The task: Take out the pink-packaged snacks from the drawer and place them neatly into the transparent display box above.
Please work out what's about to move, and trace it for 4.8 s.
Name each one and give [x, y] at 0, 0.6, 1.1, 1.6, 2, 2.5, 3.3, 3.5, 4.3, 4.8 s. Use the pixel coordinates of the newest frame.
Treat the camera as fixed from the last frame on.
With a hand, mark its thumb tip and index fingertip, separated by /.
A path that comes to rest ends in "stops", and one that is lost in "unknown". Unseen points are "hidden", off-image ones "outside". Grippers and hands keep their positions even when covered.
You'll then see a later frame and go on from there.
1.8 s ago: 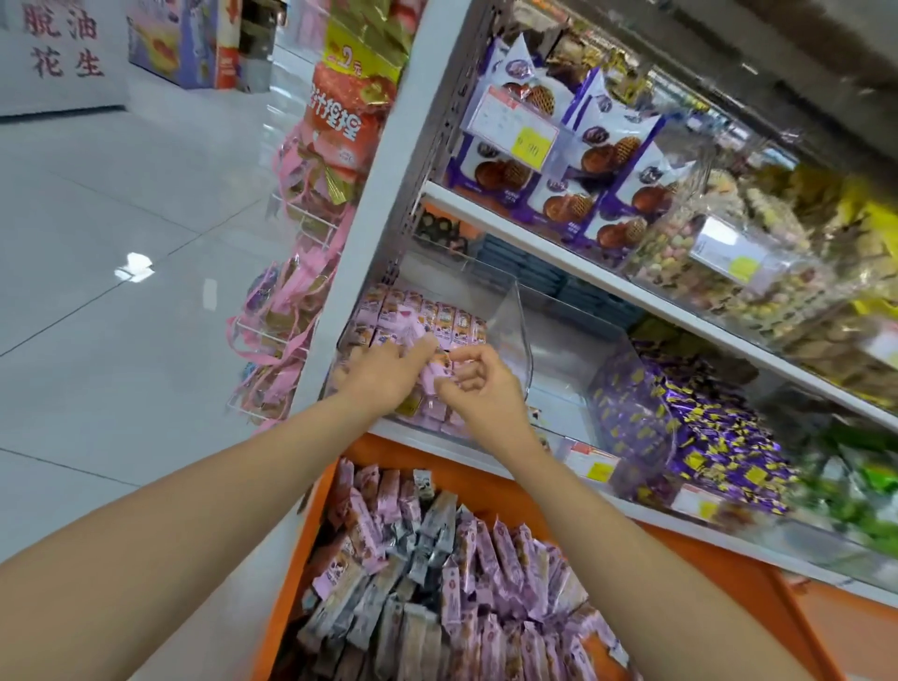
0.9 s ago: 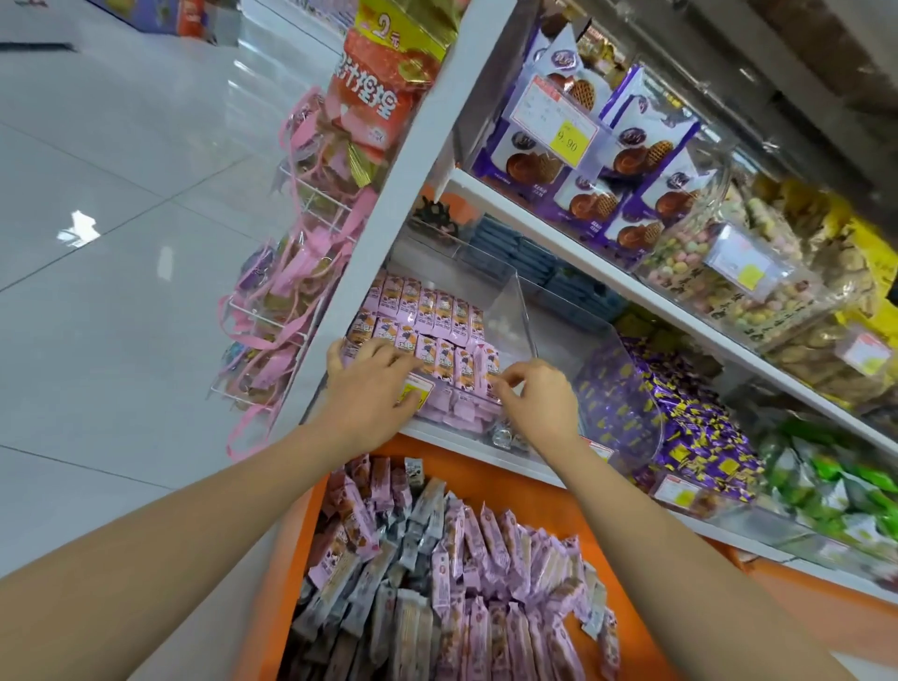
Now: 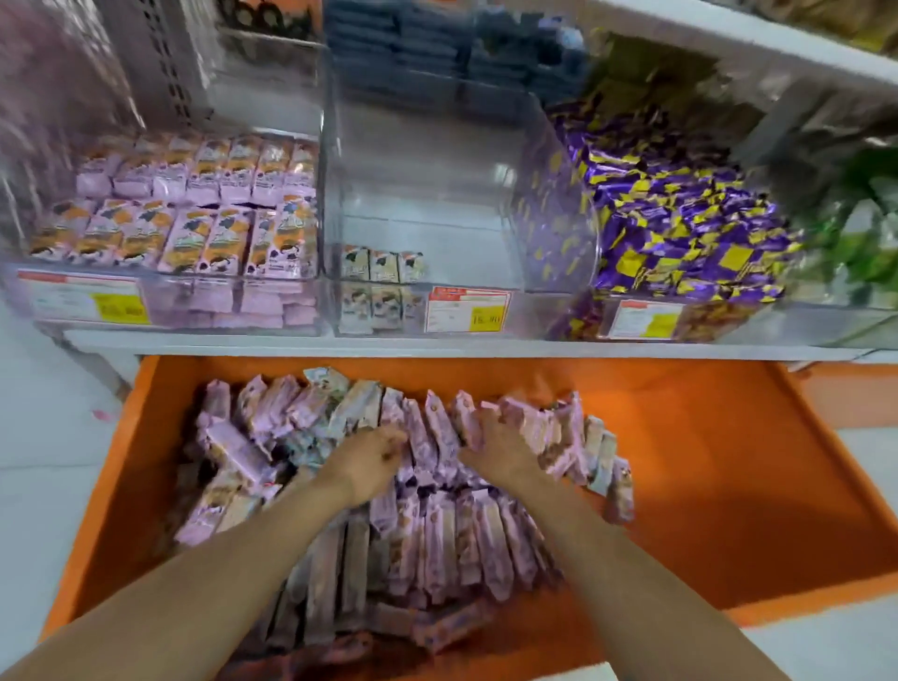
pink snack packs: [425, 433] [437, 419] [407, 437] [331, 443] [262, 447] [134, 400] [176, 189] [184, 207] [215, 225] [236, 233]
left hand: [398, 451]/[406, 441] [428, 429]/[428, 433] [422, 405]/[403, 415] [342, 425]/[342, 428] [263, 429]/[271, 432] [169, 386]/[128, 399] [29, 333]/[79, 272] [38, 330]/[77, 266] [38, 334]/[79, 264] [126, 376]/[165, 333]
right hand: [460, 449]/[477, 417] [456, 426]/[462, 412] [426, 427]/[416, 404] [351, 476]/[361, 436] [288, 459]/[288, 434] [89, 495]/[158, 371] [149, 219]/[214, 202] [184, 222]/[213, 231] [198, 232]/[224, 213] [192, 264]/[172, 271]

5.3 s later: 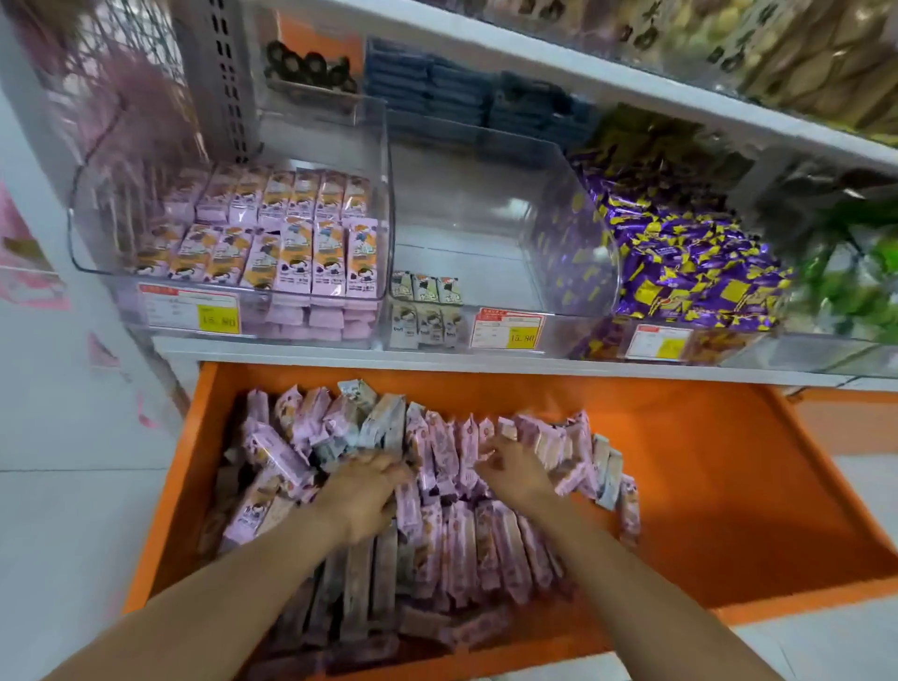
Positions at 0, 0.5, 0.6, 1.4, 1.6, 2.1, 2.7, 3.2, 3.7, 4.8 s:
pink snack packs: [446, 449] [462, 442] [464, 443] [471, 441] [465, 436] [442, 444] [376, 443] [289, 441] [209, 356] [251, 250]
left hand: [396, 499]/[418, 460] [440, 484]/[464, 440] [447, 475]/[463, 440] [453, 445]/[448, 440] [457, 438]/[442, 419] [446, 443]/[431, 441] [379, 443]/[372, 437] [292, 439]/[284, 444] [197, 341]/[201, 306] [136, 299]/[176, 262]
right hand: [479, 462]/[480, 449] [470, 479]/[488, 436] [470, 480]/[489, 439] [475, 449]/[487, 433] [474, 444]/[485, 429] [456, 444]/[463, 427] [392, 460]/[396, 429] [307, 467]/[327, 416] [196, 314]/[217, 293] [247, 226]/[283, 189]

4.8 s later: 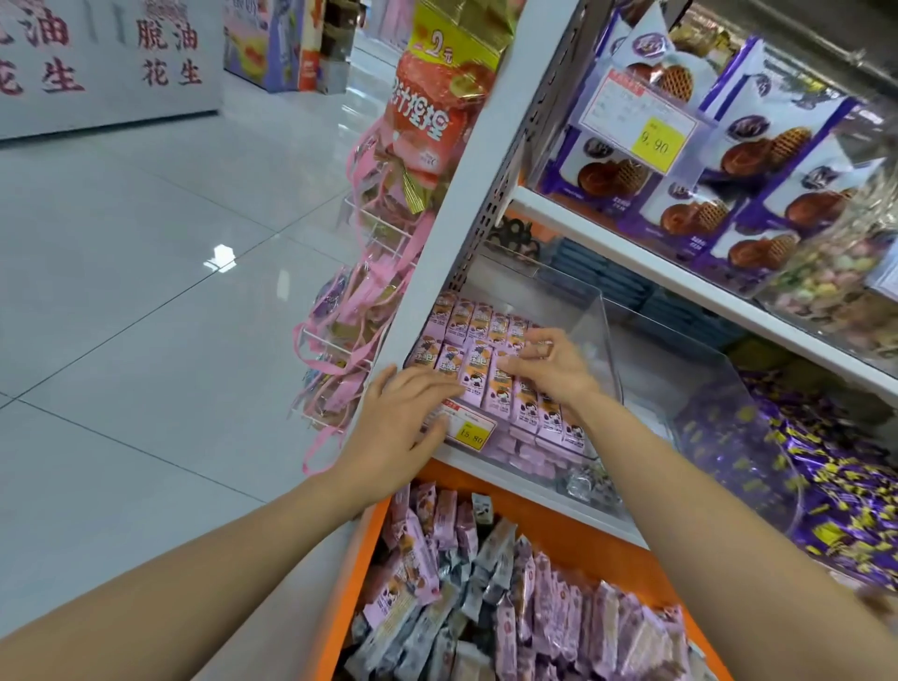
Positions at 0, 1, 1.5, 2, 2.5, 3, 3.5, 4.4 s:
pink snack packs: hidden [529, 585] [529, 585] [532, 597] [539, 620] [533, 605] [490, 592] [487, 322]
left hand: [444, 409]/[465, 386] [521, 596]/[521, 588] [507, 643]/[487, 646] [519, 635]/[511, 636] [550, 614]/[529, 614] [554, 612]/[539, 599] [527, 623]/[491, 581] [382, 441]/[428, 387]
right hand: [499, 365]/[524, 341] [588, 581]/[588, 594] [547, 601]/[560, 587] [540, 624]/[552, 597] [561, 640]/[550, 615] [548, 623]/[556, 594] [502, 558]/[498, 534] [498, 296]/[507, 303]

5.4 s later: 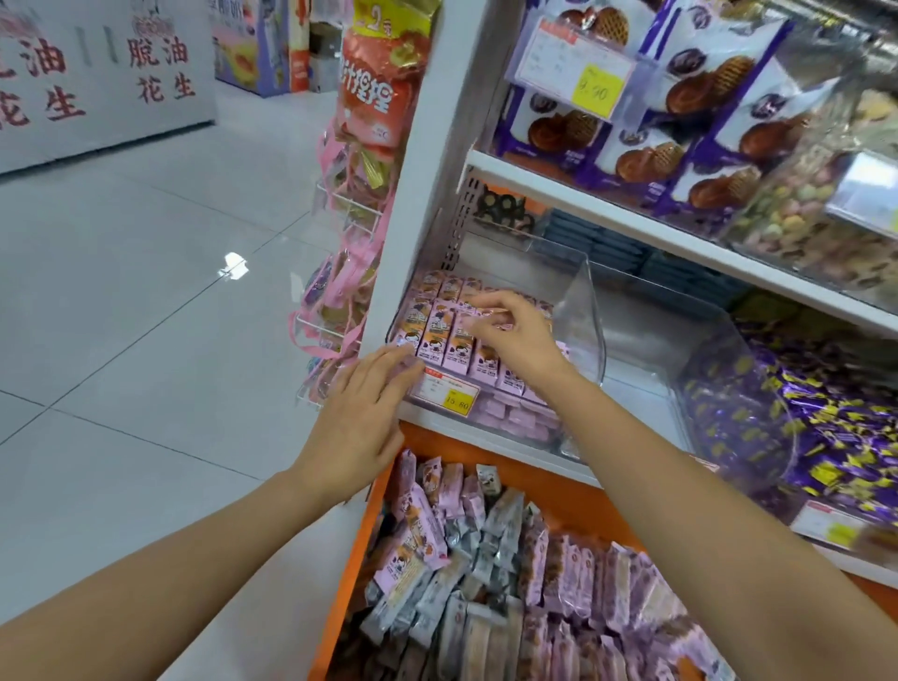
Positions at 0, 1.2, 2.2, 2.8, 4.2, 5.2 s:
pink snack packs: hidden [546, 672] [548, 591] [500, 571] [477, 260] [444, 281]
left hand: [391, 421]/[417, 367] [538, 633]/[518, 613] [559, 551]/[545, 551] [538, 590]/[490, 527] [402, 392]/[427, 353] [396, 388]/[423, 352]
right hand: [462, 320]/[467, 305] [557, 638]/[585, 640] [586, 567]/[578, 553] [529, 529]/[520, 536] [502, 233]/[501, 240] [447, 270]/[456, 268]

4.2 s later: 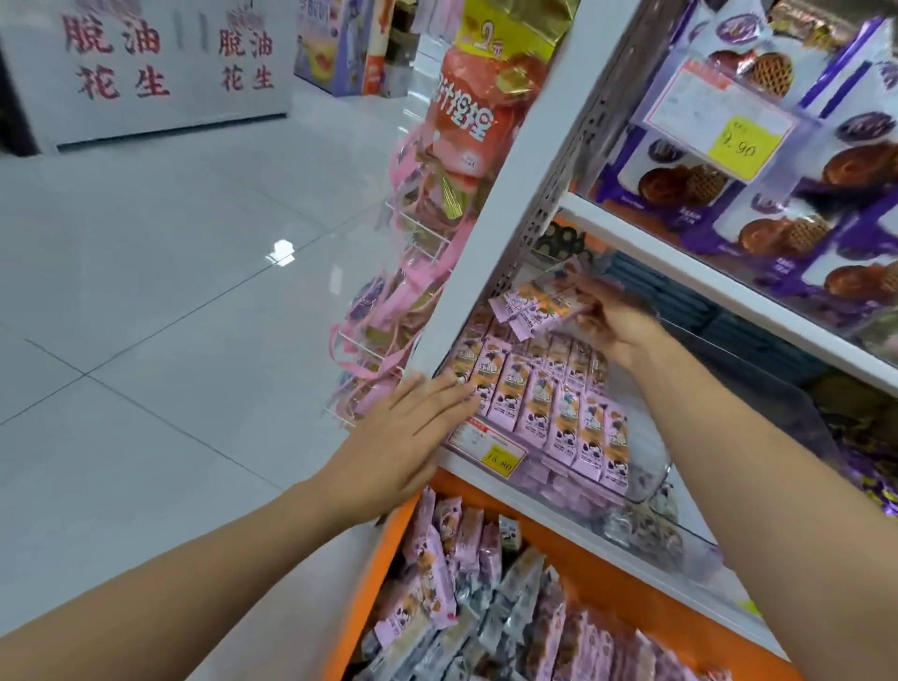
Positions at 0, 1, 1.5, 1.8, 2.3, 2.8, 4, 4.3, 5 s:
pink snack packs: [540, 302] [496, 314] stops
pink snack packs: [543, 635] [543, 635] [543, 635] [543, 635] [543, 635] [543, 635] [555, 629] [562, 631] [541, 611]
left hand: [439, 439]/[473, 399] [434, 432]/[468, 396] [440, 451]/[467, 398] [470, 505]/[497, 450] outside/[513, 662] outside/[531, 653] [584, 618]/[545, 584] [574, 604]/[563, 607] [578, 621]/[544, 609]
right hand: [573, 278]/[571, 285] [502, 305]/[511, 303] [511, 323]/[515, 315] [553, 382]/[539, 367] [625, 645]/[622, 655] outside/[589, 656] outside/[583, 647] [584, 674]/[586, 639] outside/[557, 608]

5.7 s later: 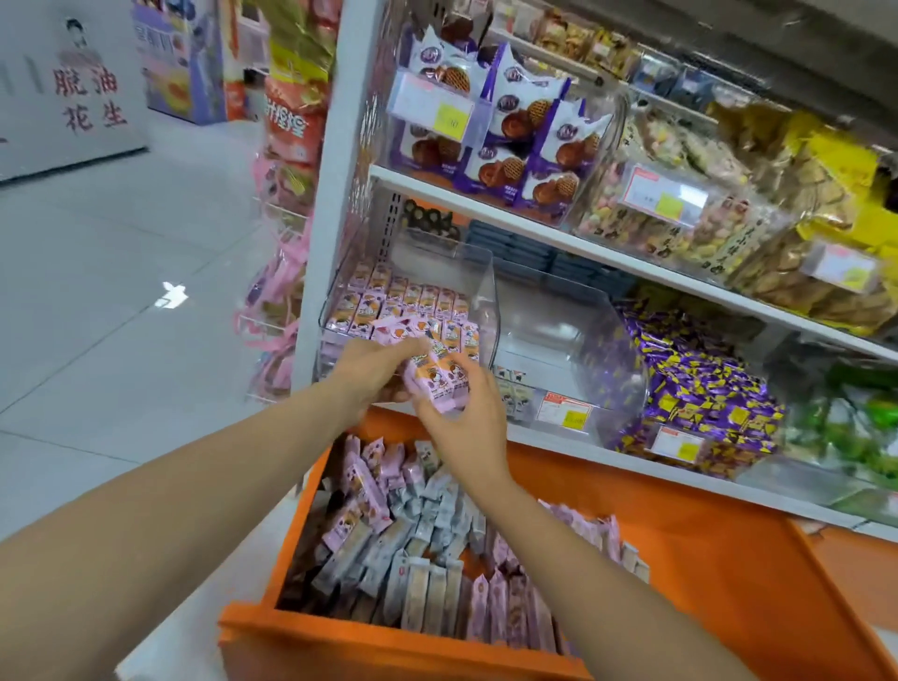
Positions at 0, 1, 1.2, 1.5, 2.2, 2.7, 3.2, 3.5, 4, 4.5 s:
pink snack packs: [427, 364] [407, 277] [406, 278] [405, 277] [407, 289] stops
pink snack packs: hidden hidden hidden hidden [511, 531] [511, 531] [516, 527] [518, 527] [509, 516] [499, 486]
left hand: [428, 337]/[409, 363] [353, 371]/[375, 338] [353, 371]/[375, 337] [354, 373]/[375, 340] [451, 502]/[451, 499] [495, 569]/[507, 539] [506, 563]/[505, 548] [508, 554]/[505, 547] [485, 512]/[495, 519] [480, 479]/[481, 503]
right hand: [415, 388]/[448, 348] [384, 284]/[428, 284] [386, 282]/[418, 287] [388, 287]/[412, 286] [509, 442]/[502, 442] [544, 545]/[545, 524] [521, 541]/[535, 513] [526, 540]/[532, 525] [522, 531]/[529, 507] [493, 500]/[500, 492]

